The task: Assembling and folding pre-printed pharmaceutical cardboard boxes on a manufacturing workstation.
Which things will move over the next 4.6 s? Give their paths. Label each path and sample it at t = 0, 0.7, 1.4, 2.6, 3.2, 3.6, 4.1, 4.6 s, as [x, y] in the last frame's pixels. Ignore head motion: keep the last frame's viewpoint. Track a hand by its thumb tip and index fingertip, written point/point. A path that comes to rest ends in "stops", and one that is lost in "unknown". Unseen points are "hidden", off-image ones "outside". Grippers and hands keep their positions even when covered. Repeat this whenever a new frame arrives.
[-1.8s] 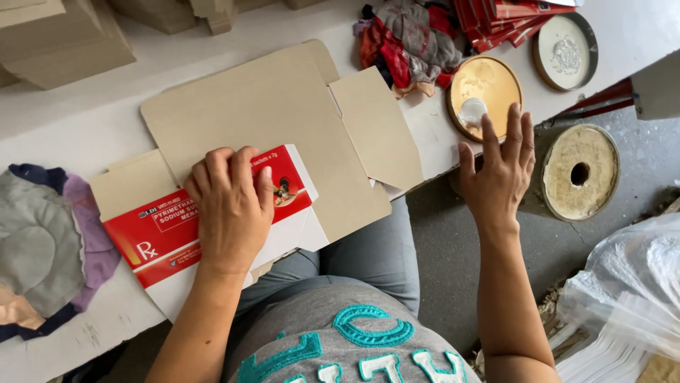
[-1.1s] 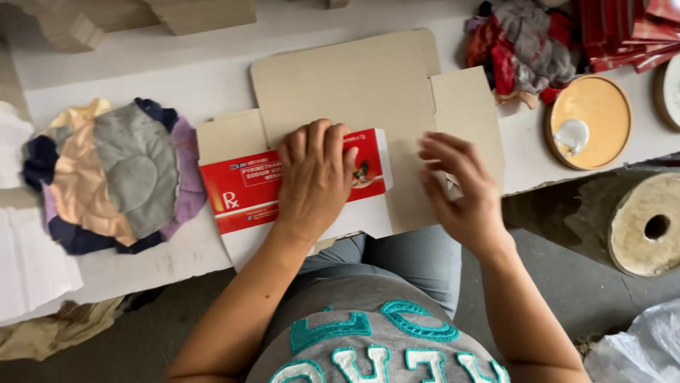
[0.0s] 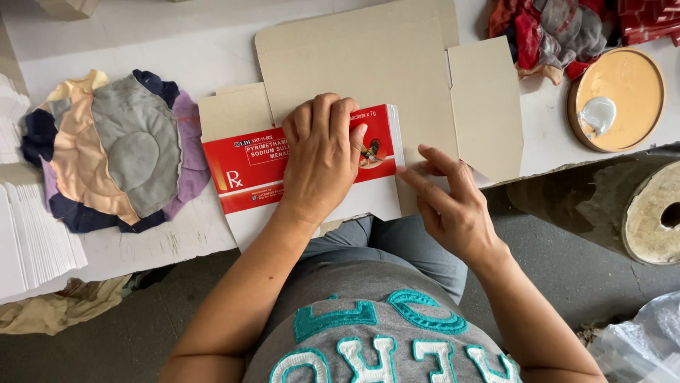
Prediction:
red and white printed cardboard box: hidden hidden hidden hidden [349, 132] [347, 118] [352, 114] [355, 117]
left hand: [366, 128]/[352, 110] [357, 128]/[351, 111] [377, 133]/[354, 106] [399, 169]/[387, 97] [373, 82]/[360, 7] [196, 94]/[193, 52] [263, 143]/[238, 101] [282, 160]/[259, 103]
right hand: [424, 189]/[404, 170] [517, 136]/[607, 84] [380, 174]/[419, 86] unknown

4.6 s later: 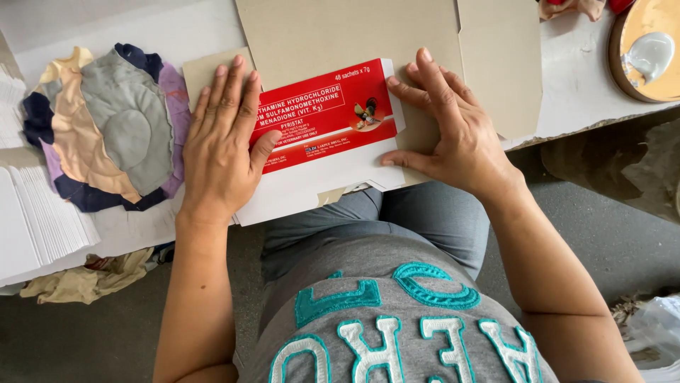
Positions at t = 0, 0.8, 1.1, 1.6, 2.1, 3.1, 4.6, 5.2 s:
red and white printed cardboard box: [353, 81] [352, 87] [352, 84] [355, 83] [353, 88] [354, 89] [356, 89] [333, 86]
left hand: [279, 132]/[252, 72] [367, 90]/[355, 69] [369, 91]/[358, 62] [380, 92]/[365, 61] [375, 101]/[365, 65] [376, 97]/[361, 67] [372, 100]/[357, 68] [358, 94]/[362, 65]
right hand: [382, 170]/[424, 55] [522, 109]/[602, 63] [588, 113]/[636, 89] [579, 108]/[609, 96] [411, 98]/[395, 72] [423, 153]/[405, 137] [510, 99]/[564, 45] [411, 107]/[422, 44]

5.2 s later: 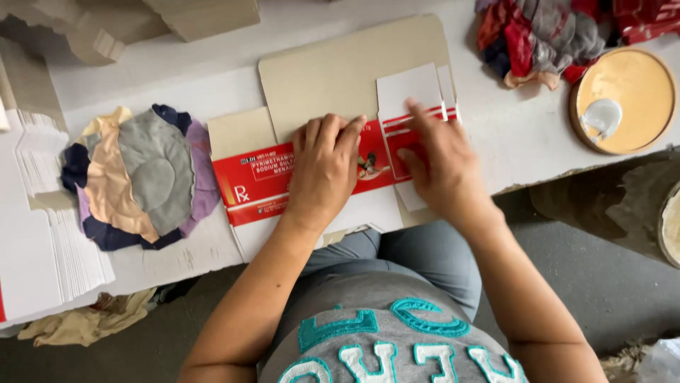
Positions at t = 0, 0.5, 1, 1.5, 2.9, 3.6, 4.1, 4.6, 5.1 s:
red and white printed cardboard box: hidden hidden hidden hidden hidden hidden hidden [324, 128] [339, 127]
left hand: [359, 144]/[363, 120] [368, 150]/[362, 123] [375, 154]/[358, 120] [376, 158]/[373, 115] [331, 157]/[322, 127] [346, 168]/[332, 130] [341, 173]/[324, 137] [212, 150]/[201, 120] [267, 150]/[247, 118]
right hand: [407, 156]/[414, 104] [391, 164]/[399, 110] [367, 210]/[391, 111] [399, 157]/[401, 105] [369, 197]/[403, 105] [391, 143]/[405, 65] unknown

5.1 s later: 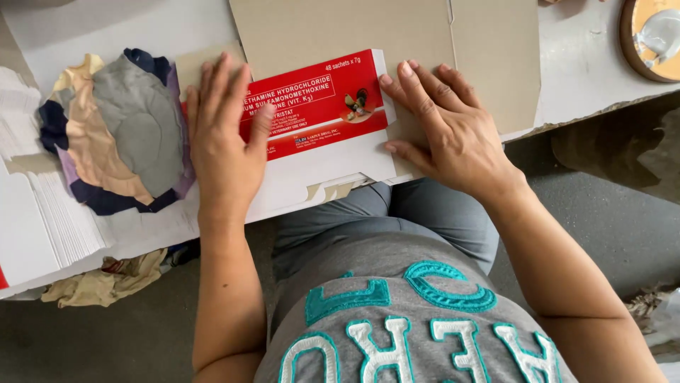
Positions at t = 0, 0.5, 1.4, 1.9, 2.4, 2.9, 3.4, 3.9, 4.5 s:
red and white printed cardboard box: [345, 72] [349, 77] [356, 87] [354, 85] [366, 82] [370, 84] [351, 89] [345, 89] [333, 87]
left hand: [265, 103]/[239, 65] [299, 112]/[270, 49] [371, 83]/[353, 68] [371, 80]/[350, 71] [372, 76]/[360, 62] [361, 79]/[345, 73] [364, 80]/[347, 72] [361, 81]/[343, 75] [352, 84]/[343, 77]
right hand: [385, 149]/[399, 69] [384, 155]/[407, 67] [389, 116]/[388, 70] [395, 162]/[394, 118] [401, 182]/[412, 134] [410, 180]/[422, 137] [391, 179]/[398, 125] [388, 185]/[393, 139] [503, 97]/[555, 26]

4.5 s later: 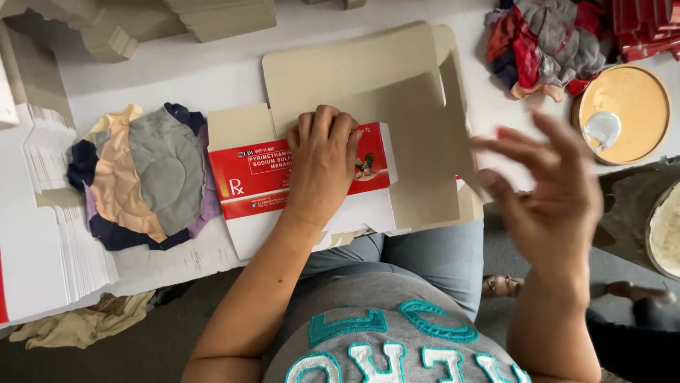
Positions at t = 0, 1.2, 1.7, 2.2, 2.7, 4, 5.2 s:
red and white printed cardboard box: [345, 138] [338, 135] [340, 137] [350, 149] [379, 202] hidden hidden
red and white printed cardboard box: hidden hidden hidden outside [347, 21] [350, 131] [341, 133]
left hand: [360, 136]/[352, 129] [381, 144]/[352, 119] [406, 219]/[386, 184] [401, 190]/[386, 120] [387, 178]/[367, 112] [291, 158]/[270, 117] [360, 130]/[348, 115]
right hand: [491, 158]/[531, 107] [367, 202]/[401, 111] [405, 154]/[404, 102] outside [424, 142]/[421, 128] [380, 212]/[397, 130] [561, 157]/[600, 138]

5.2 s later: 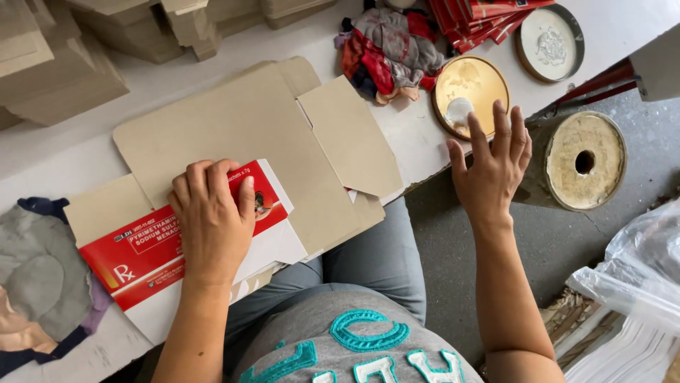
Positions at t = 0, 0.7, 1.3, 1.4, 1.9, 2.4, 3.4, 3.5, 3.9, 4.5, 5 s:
red and white printed cardboard box: [236, 183] [242, 182] [235, 184] [236, 184] [239, 183] [236, 186] [229, 186] [205, 189] [215, 190] [216, 184] [223, 190]
left hand: [249, 177]/[232, 167] [258, 177]/[239, 162] [258, 178]/[241, 164] [258, 178]/[241, 163] [255, 177]/[240, 168] [252, 179]/[239, 167] [252, 183]/[238, 165] [250, 183]/[237, 164] [249, 183]/[238, 163] [255, 178]/[239, 156] [314, 259]/[301, 228]
right hand: [449, 144]/[472, 120] [343, 173]/[339, 152] [290, 183]/[263, 169] [300, 193]/[272, 182] [318, 219]/[291, 210] [367, 158]/[374, 124] [364, 160]/[366, 129] [330, 190]/[329, 149] [290, 185]/[265, 148] [266, 233]/[263, 145] [295, 185]/[275, 134]

